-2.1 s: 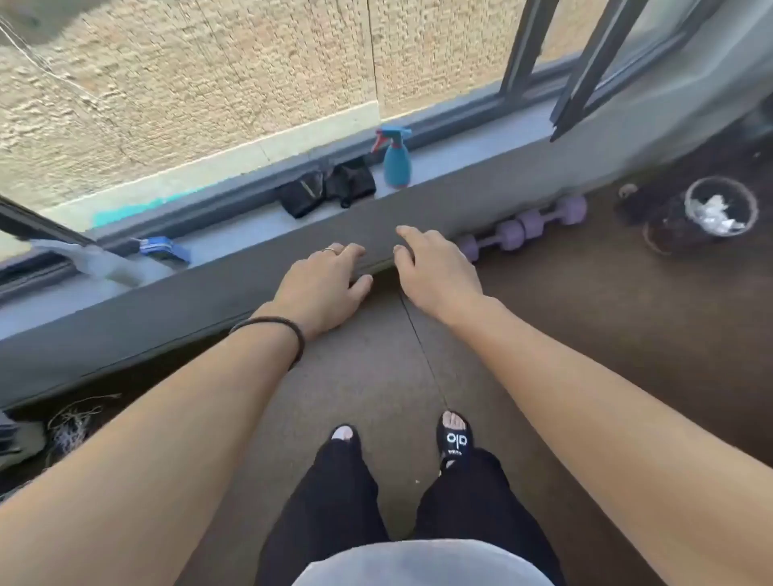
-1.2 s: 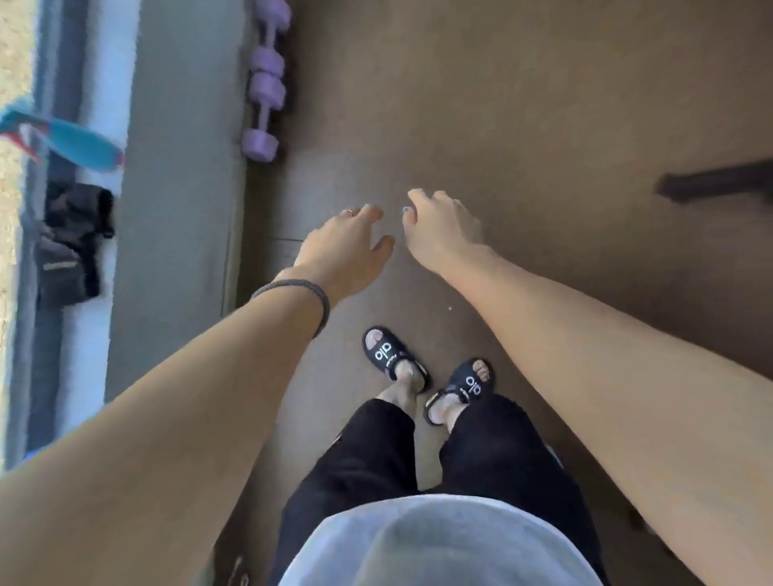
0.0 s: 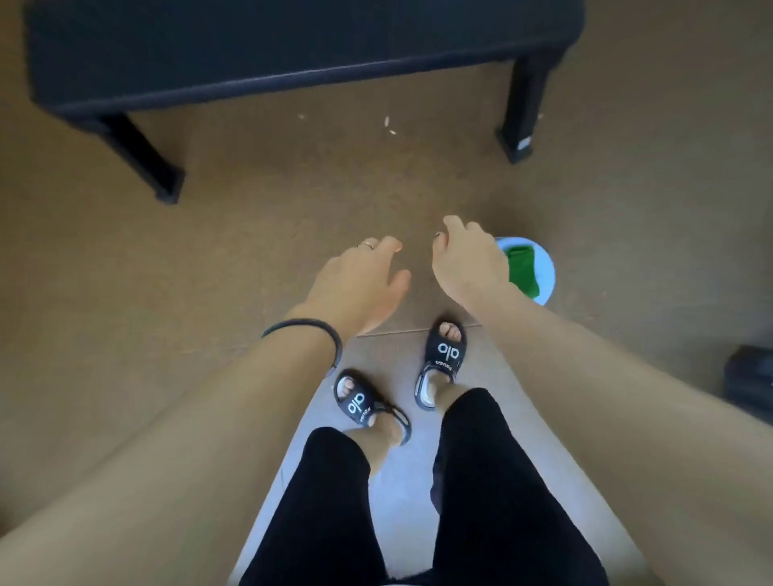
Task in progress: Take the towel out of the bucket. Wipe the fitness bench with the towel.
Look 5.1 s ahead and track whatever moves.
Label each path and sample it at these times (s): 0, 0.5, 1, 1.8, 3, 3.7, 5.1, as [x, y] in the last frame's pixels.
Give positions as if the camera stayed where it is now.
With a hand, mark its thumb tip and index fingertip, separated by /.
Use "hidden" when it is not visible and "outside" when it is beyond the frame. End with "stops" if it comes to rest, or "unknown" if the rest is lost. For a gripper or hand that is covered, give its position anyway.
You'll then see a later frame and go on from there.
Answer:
green towel: [521, 271] [521, 271] [510, 277] [485, 133] outside outside outside
left hand: [414, 263]/[407, 237] [483, 239]/[482, 222] [490, 237]/[494, 224] [422, 110]/[431, 78] [424, 36]/[418, 23] [432, 11]/[426, 6] [430, 13]/[426, 15]
right hand: [450, 234]/[454, 227] [514, 258]/[529, 240] [515, 264]/[535, 259] [492, 121]/[506, 114] outside outside outside

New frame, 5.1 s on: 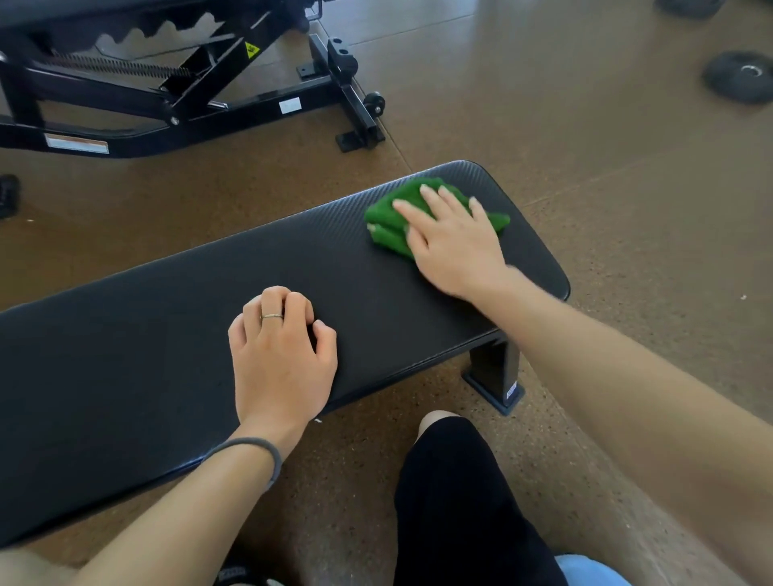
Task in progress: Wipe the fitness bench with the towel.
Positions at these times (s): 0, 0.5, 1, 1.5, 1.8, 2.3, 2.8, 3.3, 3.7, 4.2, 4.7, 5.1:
green towel: [425, 217] [406, 220] [495, 237] [489, 219] [492, 211] [510, 233] [469, 275] [449, 246] [413, 273] [331, 230] [320, 237] [401, 209]
right hand: [411, 226]/[400, 201] [396, 221]/[387, 198] [486, 245]/[494, 216] [497, 233]/[501, 205] [500, 212]/[502, 189] [506, 237]/[518, 212] [472, 285]/[472, 254] [441, 245]/[444, 222] [395, 262]/[394, 232] [327, 227]/[319, 209] [313, 248]/[309, 224] [385, 231]/[384, 205]

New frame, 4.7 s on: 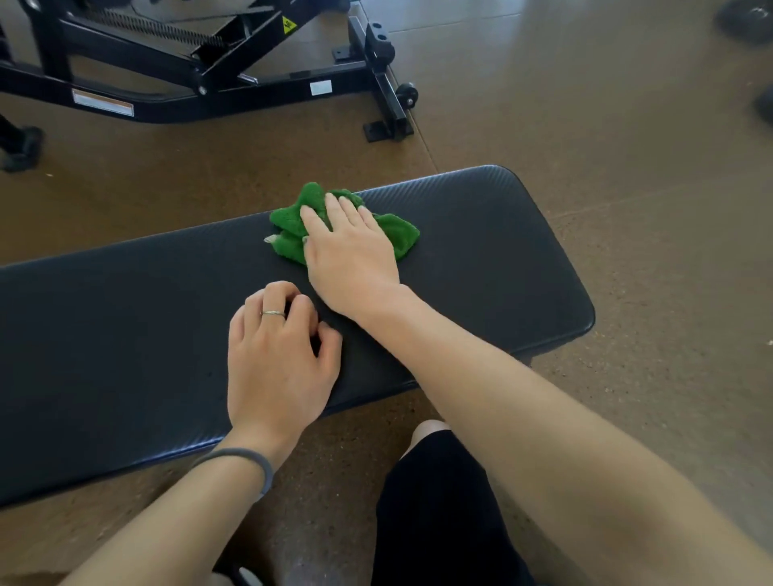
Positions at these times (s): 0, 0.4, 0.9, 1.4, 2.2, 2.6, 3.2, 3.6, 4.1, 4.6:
green towel: [333, 227] [423, 208] [434, 289] [435, 280] [295, 338] [295, 294] [264, 311] [257, 228] [269, 303] [257, 367]
left hand: [314, 321]/[305, 336] [315, 322]/[306, 338] [317, 321]/[309, 341] [312, 314]/[306, 330] [206, 353]/[199, 316] [203, 355]/[200, 317] [198, 353]/[200, 319] [200, 351]/[197, 315] [199, 353]/[197, 319] [153, 354]/[154, 313]
right hand: [325, 239]/[323, 212] [403, 229]/[406, 201] [422, 307]/[435, 266] [401, 301]/[411, 260] [263, 353]/[285, 309] [267, 311]/[288, 273] [236, 318]/[255, 278] [241, 223]/[252, 204] [242, 320]/[261, 286] [238, 374]/[262, 330]

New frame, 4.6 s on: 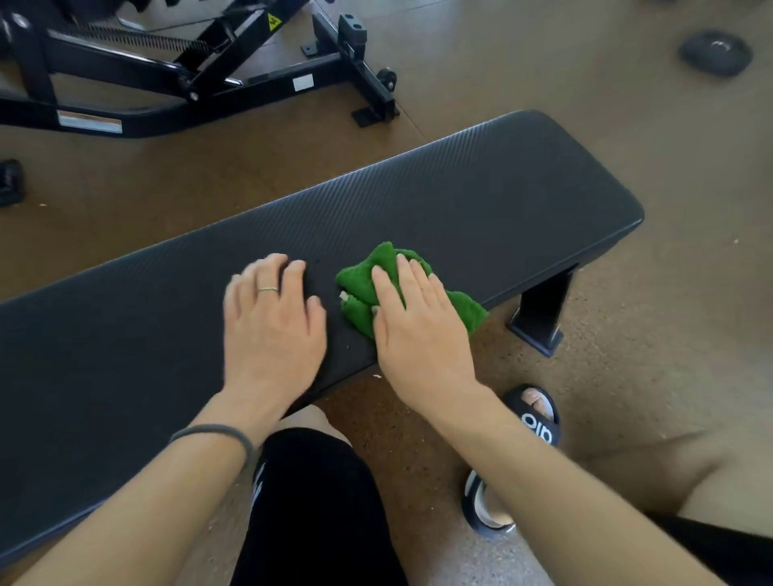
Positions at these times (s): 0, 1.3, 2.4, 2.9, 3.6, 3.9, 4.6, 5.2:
green towel: [399, 294] [419, 273] [293, 266] [288, 220] [296, 248] [296, 267] [282, 335] [277, 346]
left hand: [303, 302]/[288, 270] [290, 306]/[278, 268] [228, 327]/[203, 287] [226, 325]/[201, 288] [225, 326]/[199, 288] [224, 329]/[199, 289] [169, 354]/[155, 316] [169, 359]/[155, 317]
right hand: [389, 299]/[391, 265] [401, 280]/[413, 249] [274, 292]/[275, 258] [277, 213]/[280, 208] [278, 239]/[273, 211] [282, 277]/[279, 243] [281, 342]/[280, 303] [279, 343]/[278, 305]

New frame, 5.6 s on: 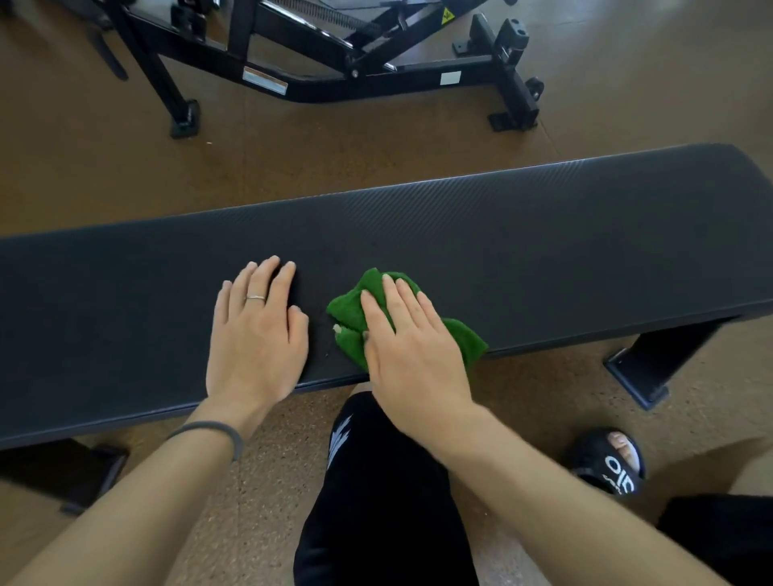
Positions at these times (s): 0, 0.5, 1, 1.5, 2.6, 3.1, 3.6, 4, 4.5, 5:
green towel: [395, 324] [356, 307] [430, 200] [345, 276] [493, 281] [436, 308] [346, 273] [303, 255] [263, 298] [244, 316]
left hand: [288, 304]/[282, 267] [288, 307]/[282, 268] [286, 301]/[276, 266] [285, 306]/[276, 271] [287, 304]/[278, 266] [281, 302]/[277, 265] [231, 304]/[218, 282] [170, 326]/[171, 298] [153, 332]/[164, 298] [154, 336]/[166, 299]
right hand: [372, 324]/[374, 286] [337, 323]/[336, 289] [434, 188]/[434, 182] [331, 290]/[327, 253] [459, 283]/[466, 254] [417, 322]/[408, 286] [326, 303]/[320, 267] [275, 264]/[282, 231] [231, 297]/[248, 262] [211, 302]/[231, 267]

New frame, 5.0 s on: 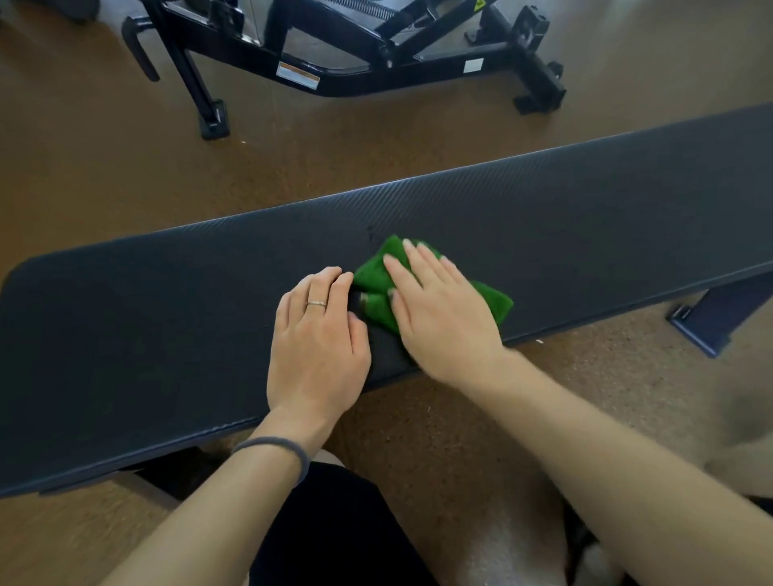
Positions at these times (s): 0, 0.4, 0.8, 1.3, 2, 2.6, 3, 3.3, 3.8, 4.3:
green towel: [420, 288] [394, 276] [468, 184] [374, 264] [338, 337] [321, 350] [392, 332] [385, 336] [282, 370] [251, 260]
left hand: [346, 312]/[341, 277] [338, 317]/[341, 303] [338, 317]/[337, 309] [320, 320]/[321, 308] [235, 331]/[223, 304] [226, 328]/[222, 301] [180, 348]/[180, 317] [174, 350]/[179, 318] [164, 350]/[167, 318] [151, 358]/[148, 324]
right hand: [395, 275]/[396, 242] [366, 270]/[362, 240] [465, 173]/[464, 169] [356, 280]/[348, 246] [310, 349]/[305, 307] [304, 367]/[298, 318] [348, 349]/[353, 308] [368, 342]/[368, 309] [279, 389]/[276, 347] [223, 260]/[225, 228]

